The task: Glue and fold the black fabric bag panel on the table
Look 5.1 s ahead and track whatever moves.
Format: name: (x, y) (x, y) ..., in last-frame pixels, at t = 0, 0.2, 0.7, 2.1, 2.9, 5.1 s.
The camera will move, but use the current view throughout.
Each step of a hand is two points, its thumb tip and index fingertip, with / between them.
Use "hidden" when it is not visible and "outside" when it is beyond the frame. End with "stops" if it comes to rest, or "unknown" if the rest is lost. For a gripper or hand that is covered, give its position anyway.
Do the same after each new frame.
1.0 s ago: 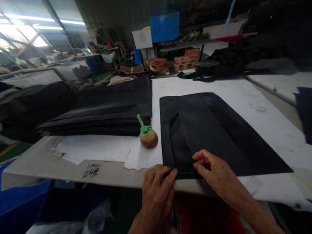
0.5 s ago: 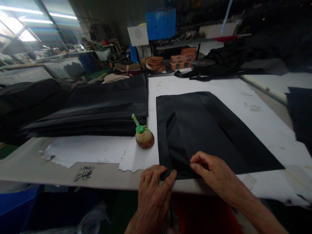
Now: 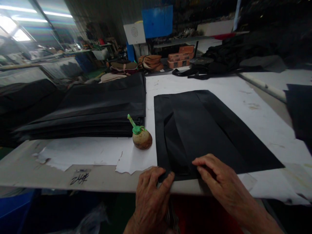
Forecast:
left hand: (166, 184)/(174, 174) (165, 183)/(174, 175) (164, 184)/(171, 180) (167, 190)/(176, 178) (169, 189)/(179, 174) unknown
right hand: (202, 167)/(193, 166) (203, 176)/(188, 169) (201, 176)/(188, 170) (201, 182)/(186, 176) (199, 182)/(182, 173) unknown

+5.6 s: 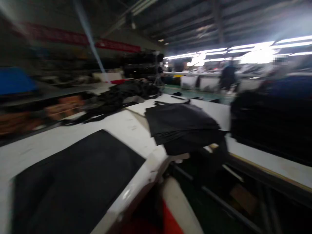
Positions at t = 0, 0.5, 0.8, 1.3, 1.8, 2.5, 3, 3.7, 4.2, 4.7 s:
small crumpled white wipe: hidden (142, 193) outside outside outside outside outside outside outside outside

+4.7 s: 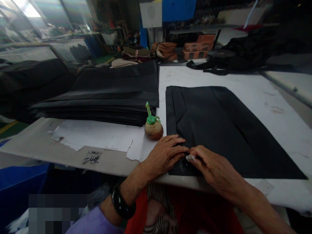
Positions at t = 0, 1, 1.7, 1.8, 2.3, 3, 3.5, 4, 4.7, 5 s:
small crumpled white wipe: (191, 158) (198, 179) (186, 161) (200, 173) (221, 189) (241, 181) (278, 154) (301, 100) (292, 106) (292, 106)
left hand: (184, 156)/(189, 151) (184, 156)/(189, 151) (184, 157)/(189, 151) (184, 157)/(189, 152) (184, 156)/(189, 152) (180, 151)/(188, 148) (177, 150)/(184, 142) unknown
right hand: (190, 156)/(190, 160) (200, 176)/(200, 183) (192, 162)/(190, 166) (202, 170)/(201, 178) (216, 179)/(215, 187) (249, 172)/(237, 176) (302, 160)/(280, 155) (306, 100)/(298, 95) (197, 152)/(188, 147) (196, 152)/(188, 146)

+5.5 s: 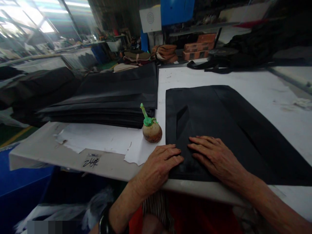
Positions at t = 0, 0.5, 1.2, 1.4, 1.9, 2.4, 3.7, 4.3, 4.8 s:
left hand: (171, 161)/(185, 160) (168, 160)/(184, 160) (177, 163)/(184, 161) (181, 164)/(184, 162) (182, 168)/(183, 162) (181, 164)/(184, 160) (178, 184)/(184, 167) (179, 181)/(184, 168) (177, 181)/(185, 169)
right hand: (196, 154)/(187, 146) (196, 153)/(188, 147) (196, 154)/(188, 148) (196, 154)/(188, 148) (193, 162)/(188, 147) (193, 167)/(188, 147) (192, 166)/(188, 147) (194, 167)/(188, 148) (186, 164)/(188, 148)

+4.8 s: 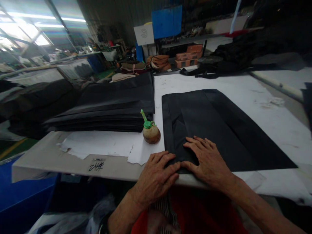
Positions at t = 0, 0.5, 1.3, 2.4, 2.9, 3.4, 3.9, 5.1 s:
left hand: (176, 175)/(182, 164) (177, 177)/(182, 166) (196, 204)/(188, 165) (198, 206)/(186, 165) (199, 202)/(186, 164) (195, 206)/(187, 166) (181, 197)/(174, 165) (215, 198)/(211, 196)
right hand: (183, 160)/(184, 146) (195, 159)/(189, 146) (182, 189)/(179, 165) (191, 190)/(189, 165) (198, 195)/(198, 167) (207, 192)/(205, 169) (191, 191)/(192, 166) outside/(196, 217)

